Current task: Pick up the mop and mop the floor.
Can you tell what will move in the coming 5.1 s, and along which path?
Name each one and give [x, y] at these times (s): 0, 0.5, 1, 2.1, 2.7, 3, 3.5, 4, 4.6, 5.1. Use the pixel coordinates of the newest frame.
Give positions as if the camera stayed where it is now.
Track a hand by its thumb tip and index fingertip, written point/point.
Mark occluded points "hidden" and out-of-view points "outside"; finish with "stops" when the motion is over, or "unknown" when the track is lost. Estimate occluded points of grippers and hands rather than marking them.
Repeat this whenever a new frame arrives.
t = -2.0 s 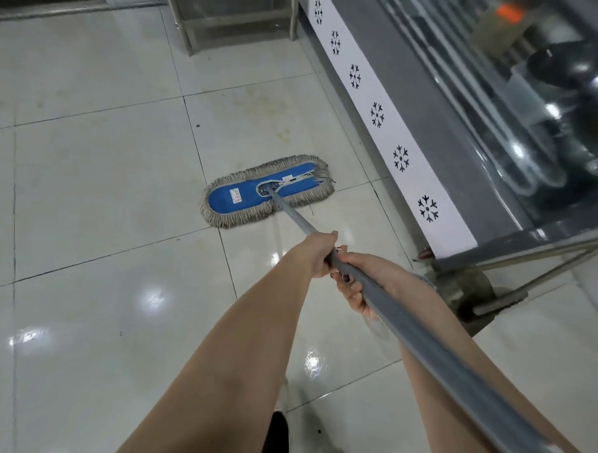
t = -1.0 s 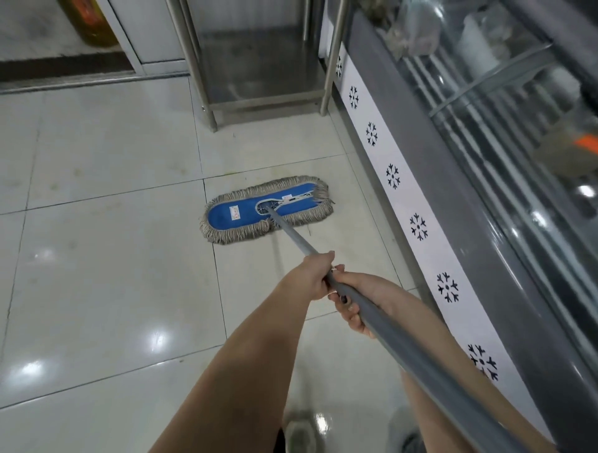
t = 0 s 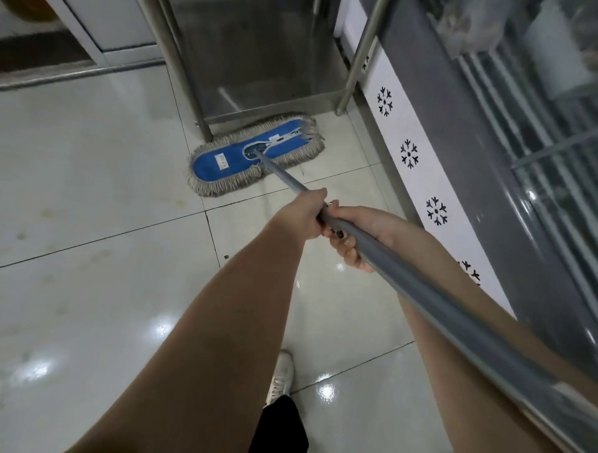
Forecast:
blue flat dust mop with gray handle: [257, 153] [271, 221] [337, 428] [285, 379] [237, 254] [246, 289] outside outside outside [206, 425]
left hand: [329, 194]/[332, 204] [340, 256]/[344, 271] [400, 425]/[397, 433] [369, 379]/[379, 401] [312, 283]/[317, 294] [325, 313]/[330, 324] outside outside outside [305, 350]/[313, 359]
right hand: [319, 207]/[330, 232] [334, 289]/[348, 326] outside outside [307, 310]/[302, 358] [322, 360]/[326, 417] outside outside outside [334, 446]/outside

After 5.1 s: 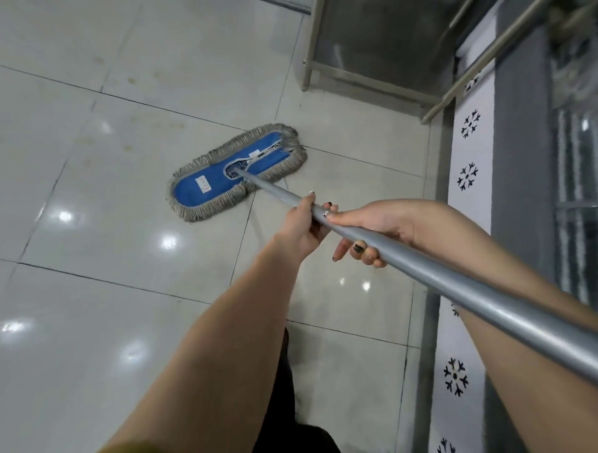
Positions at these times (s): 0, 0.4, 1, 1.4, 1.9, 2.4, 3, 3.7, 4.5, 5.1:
blue flat dust mop with gray handle: [238, 171] [226, 102] [304, 64] [323, 56] [326, 41] [324, 23] [243, 4] outside outside outside
left hand: [316, 198]/[318, 206] [305, 122]/[310, 129] [351, 88]/[363, 94] [355, 97]/[367, 100] [362, 83]/[373, 83] [366, 56]/[380, 54] [303, 34]/[314, 31] outside outside outside
right hand: [317, 213]/[336, 264] [308, 111]/[336, 154] [382, 86]/[411, 97] [409, 107]/[426, 97] [422, 81]/[448, 61] [419, 48]/[447, 35] [339, 18]/[363, 9] outside outside outside

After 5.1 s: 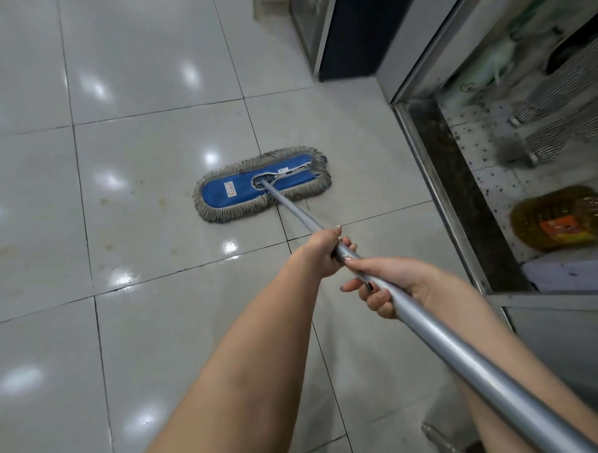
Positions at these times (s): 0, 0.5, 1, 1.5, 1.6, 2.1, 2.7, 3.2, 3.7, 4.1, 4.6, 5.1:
blue flat dust mop with gray handle: [263, 183] [273, 181] [319, 329] [332, 362] [328, 345] [282, 214] [261, 89] [268, 21] outside outside outside [398, 67]
left hand: [342, 230]/[344, 237] [336, 235]/[339, 242] [385, 364]/[394, 384] [392, 384]/[398, 405] [391, 368]/[396, 389] [358, 254]/[362, 265] [329, 137]/[333, 143] [327, 63]/[332, 66] [314, 12]/[326, 17] [333, 7]/outside [371, 17]/[379, 7] [396, 70]/[408, 63]
right hand: [338, 261]/[348, 292] [338, 263]/[344, 291] outside outside outside [362, 297]/[378, 328] [331, 144]/[347, 160] [340, 54]/[357, 61] outside/[353, 1] outside outside [483, 32]/[493, 16]

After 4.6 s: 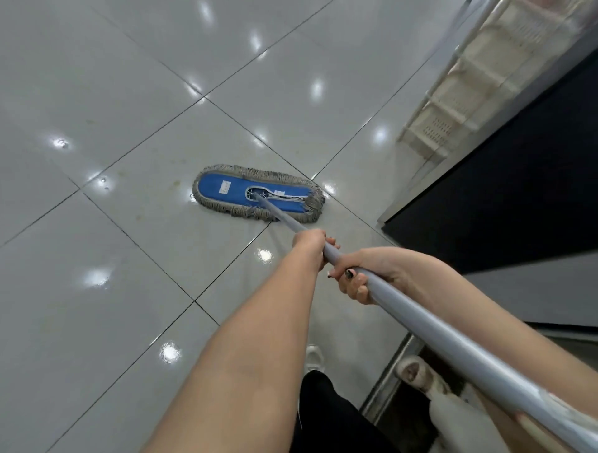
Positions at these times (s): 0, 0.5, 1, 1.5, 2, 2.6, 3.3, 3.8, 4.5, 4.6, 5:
blue flat dust mop with gray handle: [258, 195] [168, 310] outside outside [19, 411] outside outside outside outside outside [25, 166]
left hand: [322, 239]/[324, 240] [266, 307]/[266, 316] [213, 418]/[209, 433] [208, 430]/[205, 450] [150, 375]/[142, 389] [72, 271]/[69, 279] [6, 171]/[2, 176] outside [91, 180]/[82, 186] [109, 186]/[101, 190] [138, 188]/[128, 191]
right hand: [331, 279]/[339, 276] [263, 399]/[264, 403] outside outside outside outside/[10, 341] outside outside [26, 201]/[22, 196] [49, 207]/[46, 203] [87, 206]/[92, 207]

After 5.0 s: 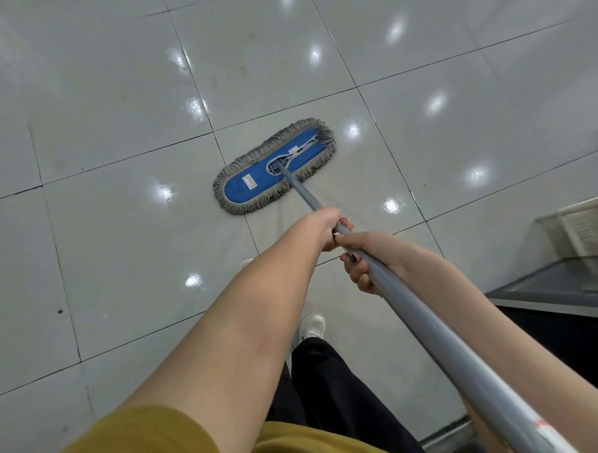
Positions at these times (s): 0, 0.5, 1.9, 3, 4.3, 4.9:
blue flat dust mop with gray handle: [278, 165] [250, 106] [249, 120] [174, 16] outside outside
left hand: [342, 214]/[341, 220] [306, 155]/[306, 162] [311, 181]/[308, 180] [247, 74]/[242, 71] outside outside
right hand: [331, 243]/[347, 256] [287, 168]/[299, 181] [294, 210]/[308, 208] [210, 50]/[220, 63] outside outside

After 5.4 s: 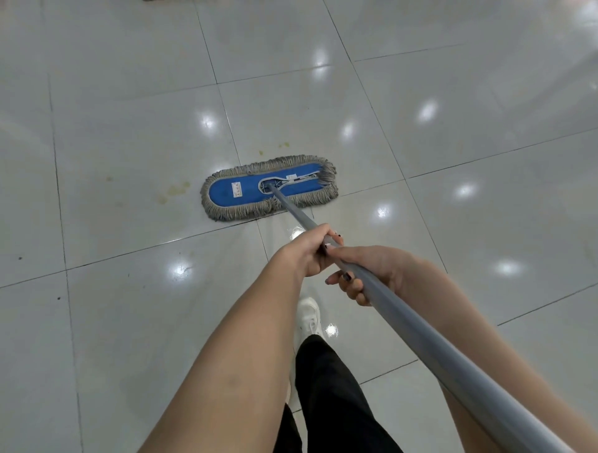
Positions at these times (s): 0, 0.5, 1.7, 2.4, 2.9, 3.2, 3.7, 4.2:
blue flat dust mop with gray handle: [271, 187] [285, 90] [259, 230] [262, 120] [253, 66] [243, 77] [186, 185] [142, 310]
left hand: [334, 241]/[338, 241] [331, 149]/[333, 143] [317, 289]/[315, 291] [309, 169]/[307, 178] [293, 115]/[292, 119] [278, 135]/[277, 141] [243, 239]/[240, 248] [222, 343]/[222, 358]
right hand: [320, 250]/[330, 279] [326, 133]/[333, 155] [304, 310]/[311, 346] [297, 171]/[302, 192] [282, 106]/[285, 119] [256, 139]/[264, 149] [205, 273]/[214, 293] [173, 435]/outside

